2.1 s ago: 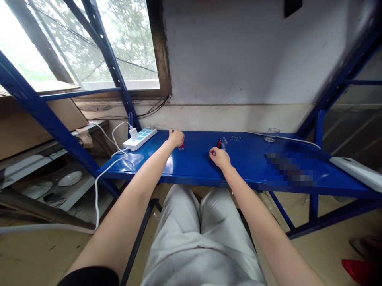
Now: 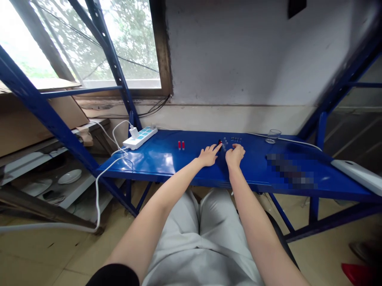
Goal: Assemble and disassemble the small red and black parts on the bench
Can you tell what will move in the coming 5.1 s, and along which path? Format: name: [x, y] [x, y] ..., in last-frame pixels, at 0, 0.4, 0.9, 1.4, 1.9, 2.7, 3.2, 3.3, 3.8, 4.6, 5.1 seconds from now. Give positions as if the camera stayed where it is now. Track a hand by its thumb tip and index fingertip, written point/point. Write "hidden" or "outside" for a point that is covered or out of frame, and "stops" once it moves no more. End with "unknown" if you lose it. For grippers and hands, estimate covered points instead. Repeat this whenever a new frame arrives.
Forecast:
small black barrel: [218, 143] [218, 143] [219, 146] [207, 151] [206, 150] [206, 148] [208, 149] stops
left hand: [217, 156]/[222, 144] [218, 153]/[223, 146] [218, 149]/[219, 149] [207, 149]/[206, 149] [205, 149]/[204, 150] [202, 148]/[202, 148] [204, 149]/[208, 146] [205, 150]/[209, 146] [203, 153]/[208, 143] [203, 153]/[207, 145] [206, 153]/[209, 145]
right hand: [233, 151]/[232, 145] [235, 151]/[230, 147] [232, 154]/[228, 150] [225, 152]/[226, 151] [224, 151]/[224, 151] [213, 154]/[213, 155] [213, 154]/[212, 155] [212, 153]/[212, 154] stops

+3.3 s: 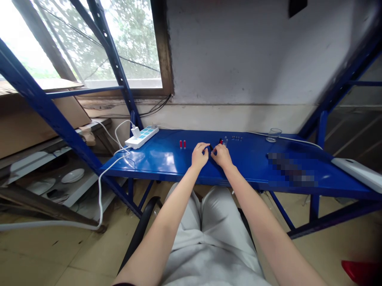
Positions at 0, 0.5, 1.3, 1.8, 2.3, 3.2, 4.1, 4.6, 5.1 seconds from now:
small black barrel: [211, 148] [210, 147] [210, 147] [211, 148] [206, 148] [209, 150] [212, 150] [198, 142] [190, 144]
left hand: [206, 149]/[211, 144] [205, 152]/[209, 142] [204, 152]/[209, 143] [207, 152]/[211, 144] [203, 144]/[203, 144] [207, 147]/[207, 147] [210, 149]/[211, 150] [199, 139]/[200, 138] [190, 141]/[190, 140]

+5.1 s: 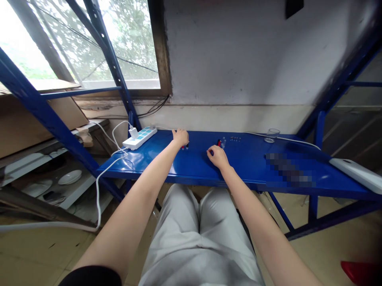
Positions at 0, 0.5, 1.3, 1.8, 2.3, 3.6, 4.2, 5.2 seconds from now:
small red barrel: [219, 143] [219, 143] [219, 143] [219, 143] [219, 143] [213, 146] [202, 147] [203, 148]
left hand: [188, 142]/[188, 141] [185, 141]/[187, 141] [187, 142]/[187, 142] [187, 142]/[187, 142] [195, 137]/[196, 133] [211, 146]/[213, 147] [200, 148]/[200, 147] [199, 148]/[199, 147]
right hand: [208, 151]/[208, 153] [208, 151]/[208, 153] [208, 151]/[208, 154] [208, 151]/[208, 154] [223, 148]/[221, 151] [218, 151]/[220, 148] [217, 150]/[221, 147] [216, 144]/[216, 147]

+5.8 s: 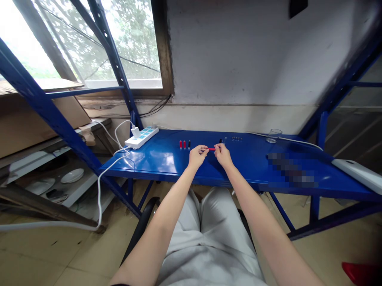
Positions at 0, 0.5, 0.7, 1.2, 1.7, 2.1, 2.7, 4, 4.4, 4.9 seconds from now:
small red barrel: [211, 149] [213, 149] [215, 143] [198, 145] [194, 146] stops
small black barrel: [221, 141] [221, 141] [221, 141] [221, 141] [221, 141] [221, 141] [221, 141] [221, 141] [219, 144] [217, 147]
left hand: [208, 150]/[208, 148] [213, 149]/[213, 148] [213, 142]/[214, 141] [200, 144]/[199, 142] [194, 143]/[194, 143] [193, 142]/[193, 142] [193, 141]/[194, 142] [218, 148]/[219, 136] [220, 146]/[221, 140] [213, 149]/[213, 148]
right hand: [216, 146]/[214, 147] [218, 145]/[215, 146] [219, 144]/[215, 145] [217, 144]/[215, 146] [217, 144]/[215, 146] [217, 144]/[215, 146] [217, 145]/[214, 146] [239, 143]/[233, 143] [235, 143]/[231, 142] [221, 151]/[220, 146]

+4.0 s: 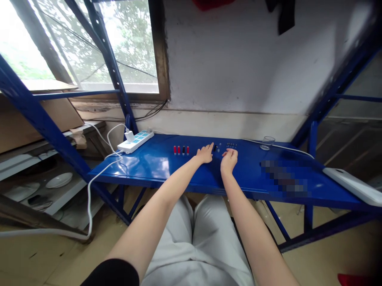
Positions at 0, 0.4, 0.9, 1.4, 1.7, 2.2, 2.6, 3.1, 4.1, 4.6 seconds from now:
small black barrel: [215, 147] [213, 150] [210, 154] [202, 155] [202, 155] [203, 154] [203, 153] [204, 153] [207, 155] [201, 147]
small clear tube: [218, 148] [218, 148] [218, 148] [218, 147] [219, 147] [211, 151] [210, 152] [210, 152] [209, 155] hidden
left hand: [212, 154]/[214, 143] [214, 152]/[216, 146] [207, 155]/[207, 154] [202, 155]/[201, 156] [202, 155]/[201, 156] [201, 156]/[200, 156] [200, 155]/[200, 156] [202, 155]/[201, 155] [205, 157]/[205, 155] [202, 146]/[202, 146]
right hand: [232, 150]/[227, 150] [229, 150]/[225, 149] [215, 157]/[215, 153] [213, 155]/[214, 151] [217, 152]/[215, 151] [217, 146]/[215, 151] [215, 147]/[215, 152] [215, 147]/[215, 151] [209, 151]/[210, 154] [208, 152]/[208, 154]

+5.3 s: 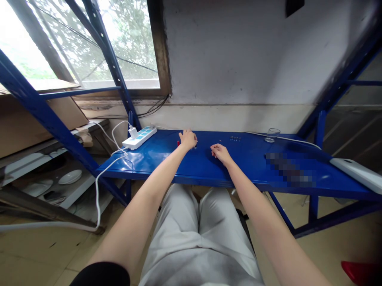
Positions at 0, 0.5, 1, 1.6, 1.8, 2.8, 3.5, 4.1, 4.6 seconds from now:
left hand: [197, 141]/[197, 141] [197, 143]/[196, 142] [192, 138]/[193, 136] [192, 148]/[193, 153] [191, 148]/[193, 153] [188, 146]/[190, 151] [185, 145]/[188, 150] [187, 145]/[189, 150] [195, 147]/[194, 140]
right hand: [210, 147]/[211, 149] [210, 148]/[211, 149] [211, 148]/[211, 149] [211, 148]/[211, 149] [211, 148]/[211, 149] [207, 151]/[206, 151] [195, 149]/[197, 149] [204, 143]/[204, 144] [203, 149]/[203, 149]

